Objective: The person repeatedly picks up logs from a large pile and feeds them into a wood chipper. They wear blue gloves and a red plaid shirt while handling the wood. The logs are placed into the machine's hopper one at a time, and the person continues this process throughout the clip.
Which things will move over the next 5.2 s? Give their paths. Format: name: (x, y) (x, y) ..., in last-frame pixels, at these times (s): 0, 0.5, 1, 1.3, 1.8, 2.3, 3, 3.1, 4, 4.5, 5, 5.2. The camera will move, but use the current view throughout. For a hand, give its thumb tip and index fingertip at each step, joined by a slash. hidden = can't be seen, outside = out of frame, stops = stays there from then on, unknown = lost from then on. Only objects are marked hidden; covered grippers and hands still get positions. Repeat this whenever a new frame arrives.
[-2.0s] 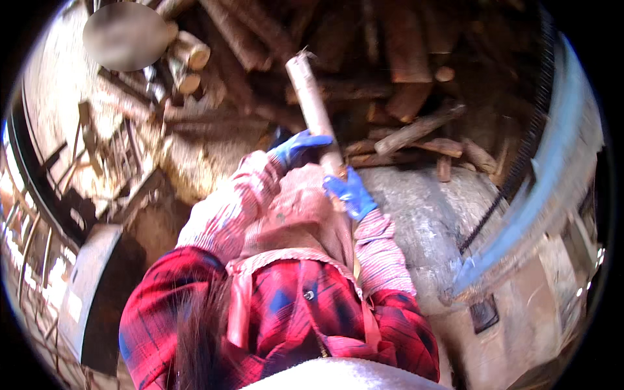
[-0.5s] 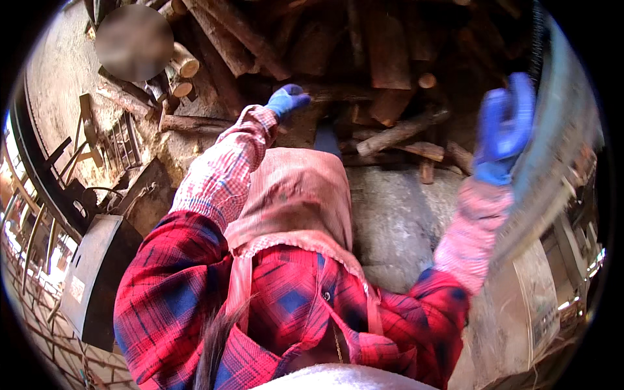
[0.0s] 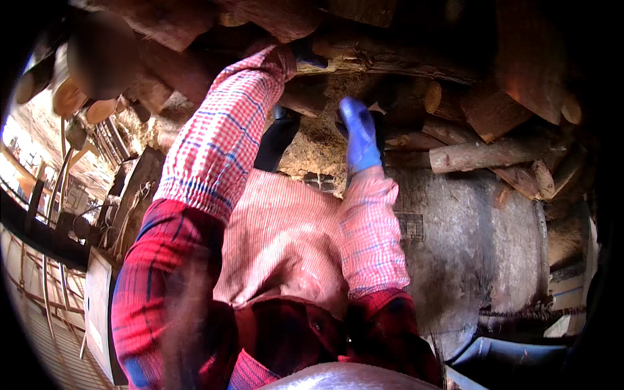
thick log with peeling bark: (380, 57) (376, 95) (363, 196) (299, 271) hidden hidden hidden hidden hidden hidden hidden hidden
knotty grey log: (489, 154) (489, 154) (489, 154) (489, 154) (489, 154) (489, 154) (489, 154) (489, 154) (480, 245) outside hidden hidden
left hand: (312, 63)/(302, 32) (349, 126)/(343, 100) (317, 271)/(325, 255) (221, 327)/(335, 271) unknown
right hand: (351, 106)/(354, 99) (382, 117)/(366, 108) (359, 277)/(376, 233) (294, 386)/(371, 370) unknown

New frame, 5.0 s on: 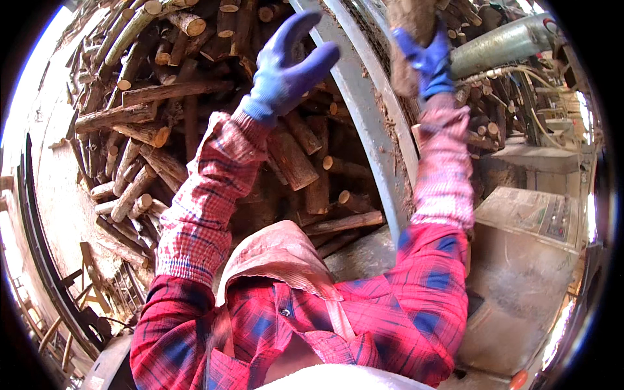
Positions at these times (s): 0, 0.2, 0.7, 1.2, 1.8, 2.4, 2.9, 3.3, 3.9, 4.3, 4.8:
knotty grey log: (411, 39) (391, 50) (457, 272) stops
straight brown log: (345, 168) (345, 168) (345, 168) (335, 167) (346, 188) (242, 196) (425, 41) (407, 61) (445, 178) stops
stout brown log: (356, 203) (356, 203) (356, 203) (356, 203) (356, 203) (356, 203) (356, 203) (356, 203) (356, 203) (351, 200) (351, 217)
left hand: (328, 57)/(317, 27) (268, 128)/(262, 119) (221, 227)/(222, 224) (235, 257)/(237, 258) (246, 229)/(247, 230) (232, 178)/(253, 179) (319, 107)/(301, 83) (256, 193)/(252, 188) (213, 264)/(214, 267) (237, 249)/(233, 245) (237, 251)/(234, 249)
right hand: (392, 39)/(415, 17) (399, 72)/(425, 54) (314, 141)/(326, 123) (332, 166)/(337, 173) (356, 196)/(345, 197) (251, 249)/(269, 222) (405, 47)/(425, 29) (399, 79)/(422, 57) (303, 256)/(307, 259) (352, 199)/(354, 203) (360, 221)/(351, 217)

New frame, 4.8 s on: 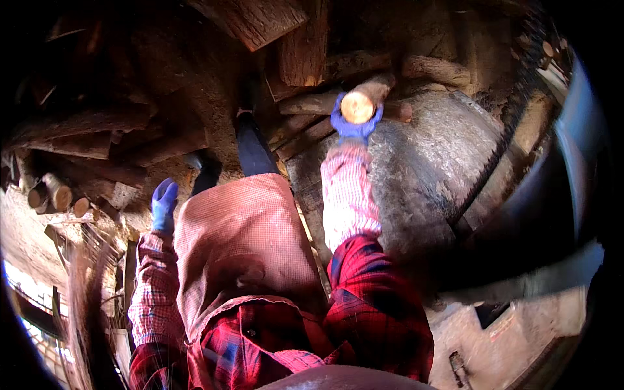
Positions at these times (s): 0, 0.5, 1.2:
stout brown log: (367, 97) (213, 340) hidden
left hand: (173, 184)/(170, 178) (170, 211)/(204, 181) unknown
right hand: (380, 104)/(362, 92) (285, 281)/(240, 269) outside

